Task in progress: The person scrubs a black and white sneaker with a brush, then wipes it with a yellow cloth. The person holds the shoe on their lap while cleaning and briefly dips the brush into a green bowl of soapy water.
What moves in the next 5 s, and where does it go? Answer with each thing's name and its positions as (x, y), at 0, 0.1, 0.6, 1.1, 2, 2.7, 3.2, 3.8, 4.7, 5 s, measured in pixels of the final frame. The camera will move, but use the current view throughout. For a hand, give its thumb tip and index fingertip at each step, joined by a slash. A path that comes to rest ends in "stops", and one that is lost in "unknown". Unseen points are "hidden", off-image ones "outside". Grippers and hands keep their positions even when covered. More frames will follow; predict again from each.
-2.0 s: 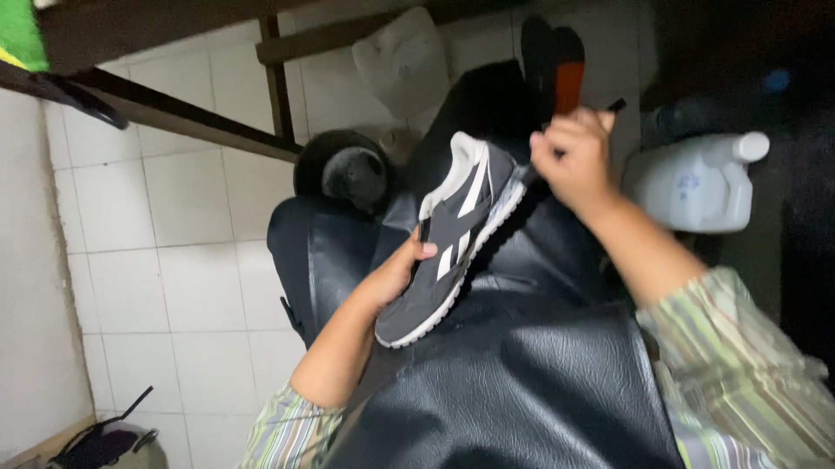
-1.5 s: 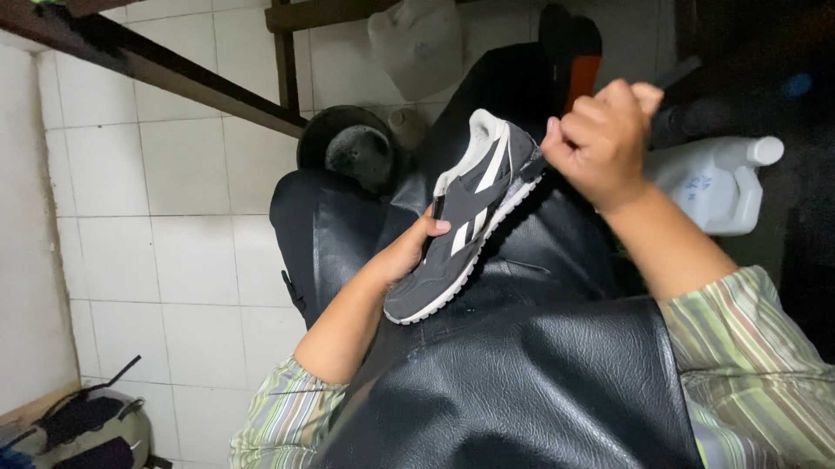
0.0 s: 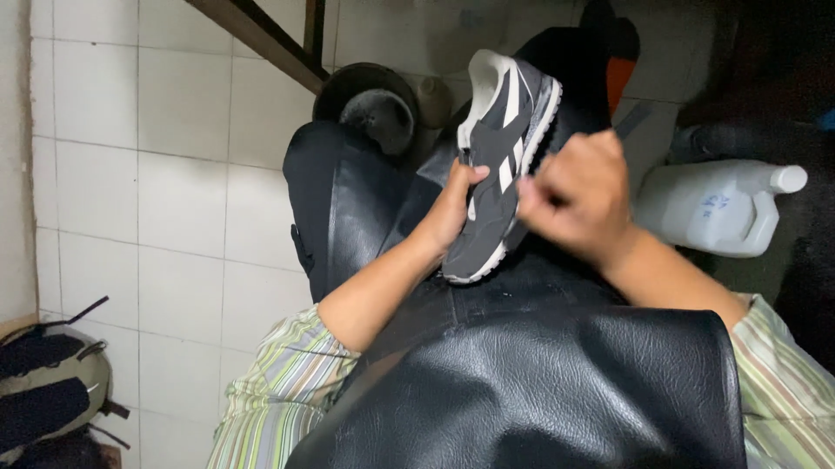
black and white sneaker: (502, 167) (495, 165) (481, 165) (477, 164) (477, 164) (477, 163) (474, 164) (468, 161) (498, 168) (509, 177)
black long-handled brush: (574, 180) (562, 188) (562, 187) (566, 167) (565, 165) (561, 182) (566, 161) (548, 171) (572, 185) (585, 178)
left hand: (484, 167)/(491, 164) (486, 164)/(492, 163) (472, 161)/(472, 167) (474, 157)/(471, 160) (472, 156)/(470, 155) (473, 164)/(473, 157) (472, 164)/(472, 157) (464, 163)/(460, 159) (483, 177)/(483, 143) (497, 182)/(502, 152)
right hand: (517, 177)/(549, 198) (502, 194)/(536, 216) (498, 192)/(533, 215) (522, 148)/(552, 168) (522, 152)/(548, 167) (505, 179)/(539, 201) (511, 163)/(544, 185) (487, 194)/(525, 216) (519, 179)/(549, 199) (536, 165)/(565, 187)

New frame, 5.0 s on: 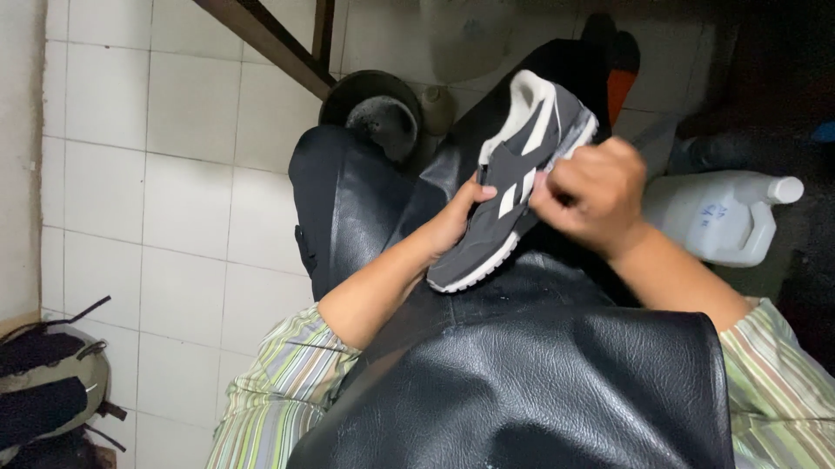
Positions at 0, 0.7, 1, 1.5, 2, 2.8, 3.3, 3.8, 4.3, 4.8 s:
black and white sneaker: (510, 185) (502, 195) (500, 199) (502, 191) (506, 190) (506, 181) (507, 182) (507, 181) (499, 194) (492, 196)
black long-handled brush: (583, 186) (584, 174) (586, 178) (632, 132) (623, 134) (597, 156) (577, 187) (583, 181) (641, 121) (592, 160)
left hand: (498, 189)/(503, 160) (482, 195)/(504, 183) (489, 202)/(506, 184) (515, 212)/(487, 141) (539, 219)/(496, 164) (500, 198)/(493, 213) (502, 192)/(502, 195) (504, 193)/(504, 186) (499, 205)/(497, 195) (501, 204)/(493, 200)
right hand: (536, 173)/(564, 195) (545, 164)/(562, 186) (538, 169)/(561, 195) (577, 131)/(597, 163) (565, 129)/(588, 162) (556, 146)/(574, 165) (534, 175)/(549, 199) (541, 173)/(555, 202) (585, 117)/(601, 144) (541, 161)/(556, 192)

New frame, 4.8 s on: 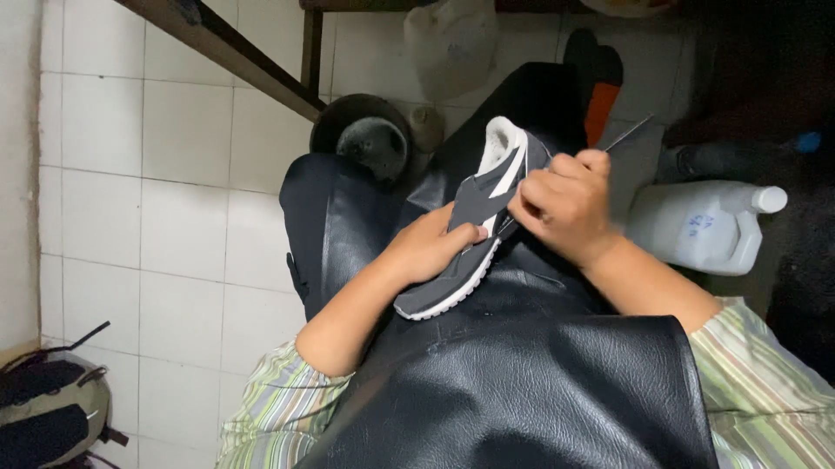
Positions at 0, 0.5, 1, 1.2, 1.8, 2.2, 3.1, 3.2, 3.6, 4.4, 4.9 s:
black and white sneaker: (475, 219) (481, 218) (479, 220) (479, 221) (472, 184) (512, 111) outside outside outside outside outside
black long-handled brush: (571, 180) (616, 148) (594, 167) (576, 185) (669, 160) hidden hidden hidden hidden hidden hidden
left hand: (483, 229)/(477, 221) (481, 228)/(480, 226) (482, 229)/(478, 225) (484, 235)/(478, 228) (442, 245)/(451, 179) (465, 209)/(470, 110) outside outside outside outside outside
right hand: (523, 181)/(538, 212) (572, 135)/(586, 157) (552, 150)/(572, 180) (528, 182)/(546, 206) (639, 115)/(661, 156) (807, 59)/(798, 47) outside outside outside outside unknown

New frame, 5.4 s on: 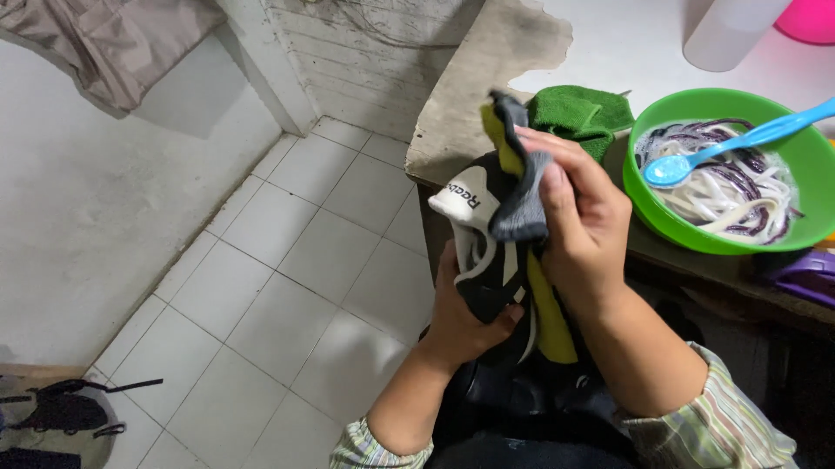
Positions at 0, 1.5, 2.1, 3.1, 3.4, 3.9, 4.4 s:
black and white sneaker: (485, 248) (465, 229) (481, 241) (491, 262) (501, 267) (463, 247) (452, 255)
yellow and grey cloth: (524, 208) (511, 288) (523, 253) (542, 284) (601, 333) (552, 325) (537, 352)
left hand: (516, 305)/(478, 244) (512, 284)/(443, 223) (520, 308)/(466, 244) (517, 329)/(468, 264) (525, 318)/(468, 256) (496, 296)/(451, 244) (468, 285)/(500, 250)
right hand: (548, 170)/(522, 148) (520, 281)/(504, 235) (521, 268)/(525, 222) (565, 317)/(537, 302) (650, 341)/(600, 311) (569, 353)/(537, 350) (535, 396)/(529, 373)

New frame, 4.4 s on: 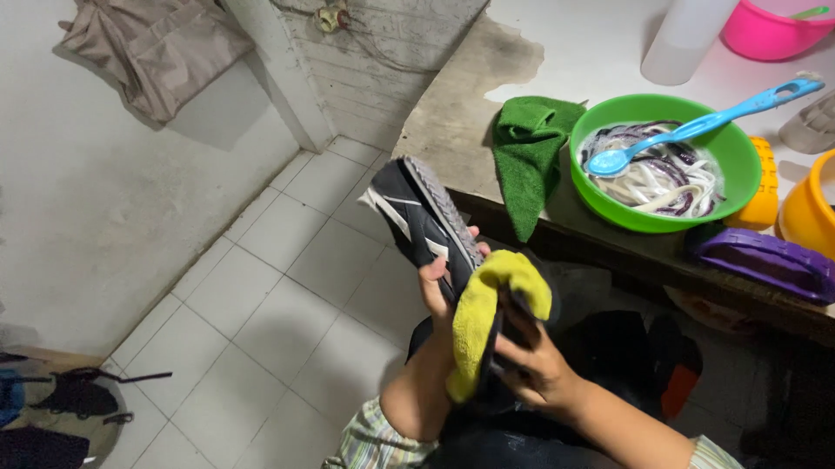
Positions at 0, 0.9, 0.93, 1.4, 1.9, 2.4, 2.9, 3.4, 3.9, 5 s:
black and white sneaker: (428, 234) (446, 282) (445, 284) (457, 288) (459, 283) (493, 305) (472, 276) (474, 205) (512, 318) (656, 413)
yellow and grey cloth: (496, 319) (507, 271) (508, 278) (505, 273) (502, 266) (537, 273) (523, 220) (468, 111) (501, 137) (501, 137)
left hand: (440, 261)/(472, 233) (428, 310)/(476, 263) (424, 309)/(463, 246) (436, 295)/(469, 274) (440, 336)/(484, 282) (472, 348)/(463, 279) (464, 311)/(440, 242) (459, 247)/(447, 177) (449, 319)/(511, 270) (641, 411)/(653, 374)
right hand: (498, 366)/(490, 339) (507, 278)/(506, 253) (504, 281)/(503, 254) (518, 276)/(514, 263) (506, 298)/(519, 235) (534, 231)/(532, 239) (496, 199)/(510, 178) (500, 77)/(494, 69) (568, 359)/(537, 316) (631, 432)/(677, 425)

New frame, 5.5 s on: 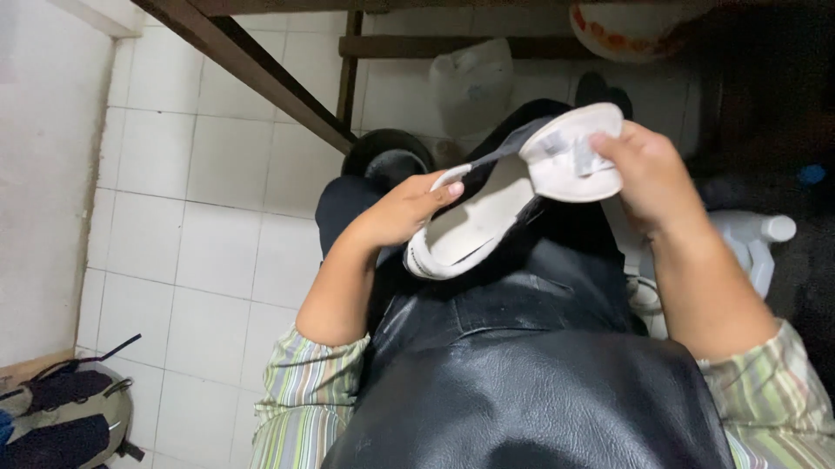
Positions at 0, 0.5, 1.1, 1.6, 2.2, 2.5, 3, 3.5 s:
black and white sneaker: (483, 215) (455, 186) (412, 72) (415, 75) (422, 75) (429, 76) (418, 78) (409, 73)
left hand: (460, 187)/(480, 185) (440, 153)/(464, 136) (359, 35)/(368, 39) (364, 17)/(376, 21) (361, 31)/outside (373, 30)/outside (358, 39)/outside (355, 35)/outside
right hand: (591, 141)/(586, 136) (486, 163)/(480, 131) outside outside outside outside unknown

